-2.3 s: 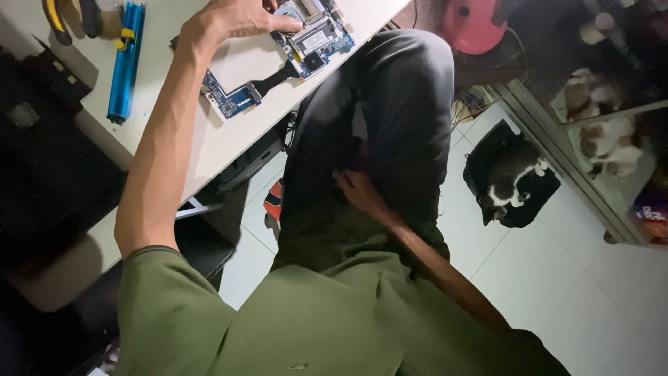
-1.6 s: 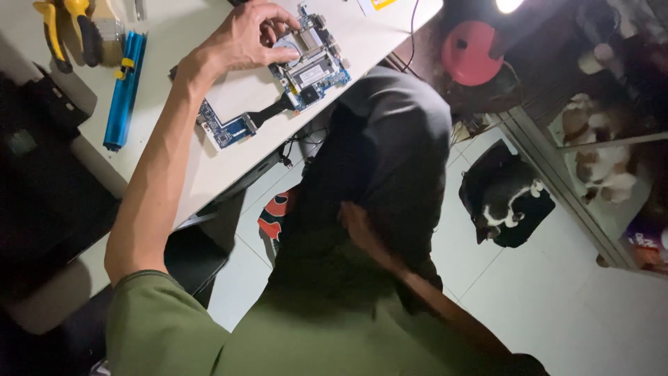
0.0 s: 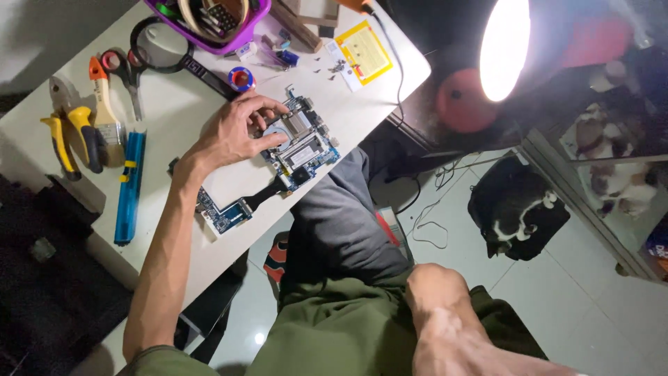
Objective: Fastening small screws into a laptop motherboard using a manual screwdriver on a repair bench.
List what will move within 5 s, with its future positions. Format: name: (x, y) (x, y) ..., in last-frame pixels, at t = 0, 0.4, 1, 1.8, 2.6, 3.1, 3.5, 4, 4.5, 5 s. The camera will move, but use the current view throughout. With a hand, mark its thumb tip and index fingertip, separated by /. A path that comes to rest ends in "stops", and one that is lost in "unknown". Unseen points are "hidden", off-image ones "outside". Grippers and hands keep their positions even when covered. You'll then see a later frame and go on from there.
left hand: (287, 141)/(284, 110) (288, 143)/(287, 113) (315, 89)/(317, 84) (336, 68)/(332, 74) (273, 96)/(269, 99) (274, 127)/(269, 120) (267, 122)/(269, 113) (274, 122)/(275, 116) (278, 124)/(278, 118) (281, 130)/(281, 123)

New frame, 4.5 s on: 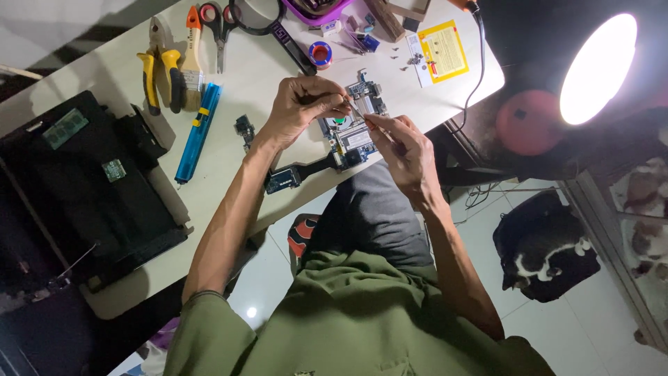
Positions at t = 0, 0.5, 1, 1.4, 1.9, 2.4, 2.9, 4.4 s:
small orange-handled screwdriver: (367, 122) (371, 124) (392, 114) (379, 110) (365, 102) (365, 100) (357, 100) hidden
left hand: (344, 97)/(345, 91) (345, 103)/(347, 97) (334, 97)/(337, 92) (337, 108)/(336, 102) (338, 112)/(339, 105) (350, 122)/(353, 112) stops
right hand: (374, 134)/(365, 120) (378, 130)/(373, 119) (398, 117)/(397, 106) (376, 108)/(386, 81) (358, 107)/(361, 84) (355, 106)/(357, 86) (347, 109)/(346, 80) (344, 108)/(363, 101)

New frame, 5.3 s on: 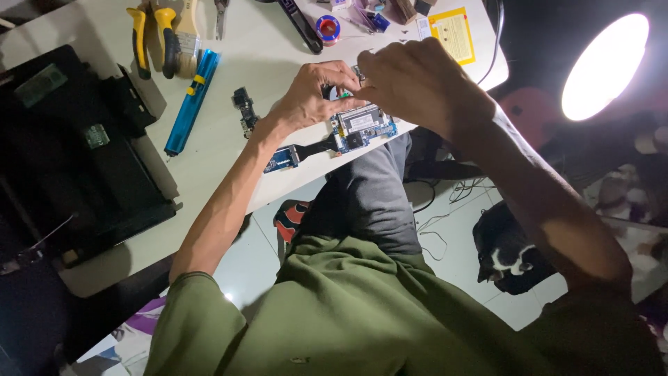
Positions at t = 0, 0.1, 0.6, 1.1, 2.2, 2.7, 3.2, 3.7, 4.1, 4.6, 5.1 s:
right hand: (365, 80)/(389, 85) (347, 90)/(395, 89) (360, 91)/(377, 74) (347, 79)/(398, 90) (348, 83)/(394, 86) (358, 94)/(382, 79) (365, 83)/(392, 79) (365, 86)/(386, 82) (372, 84)/(396, 83) (352, 87)/(389, 85) (370, 76)/(391, 85)

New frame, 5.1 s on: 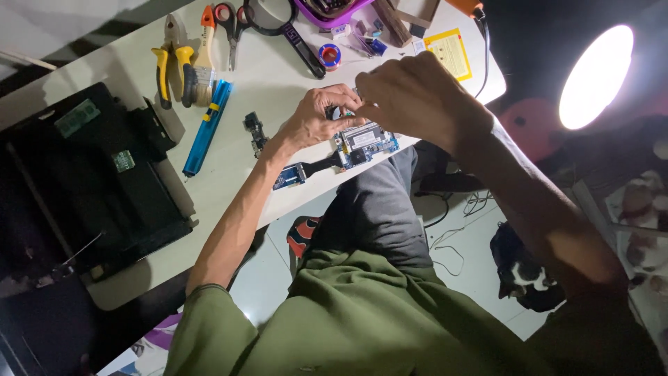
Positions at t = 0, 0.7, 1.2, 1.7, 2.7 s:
right hand: (368, 95)/(388, 102) (378, 93)/(393, 105) (373, 88)/(393, 112) (355, 108)/(389, 107) (367, 104)/(382, 107)

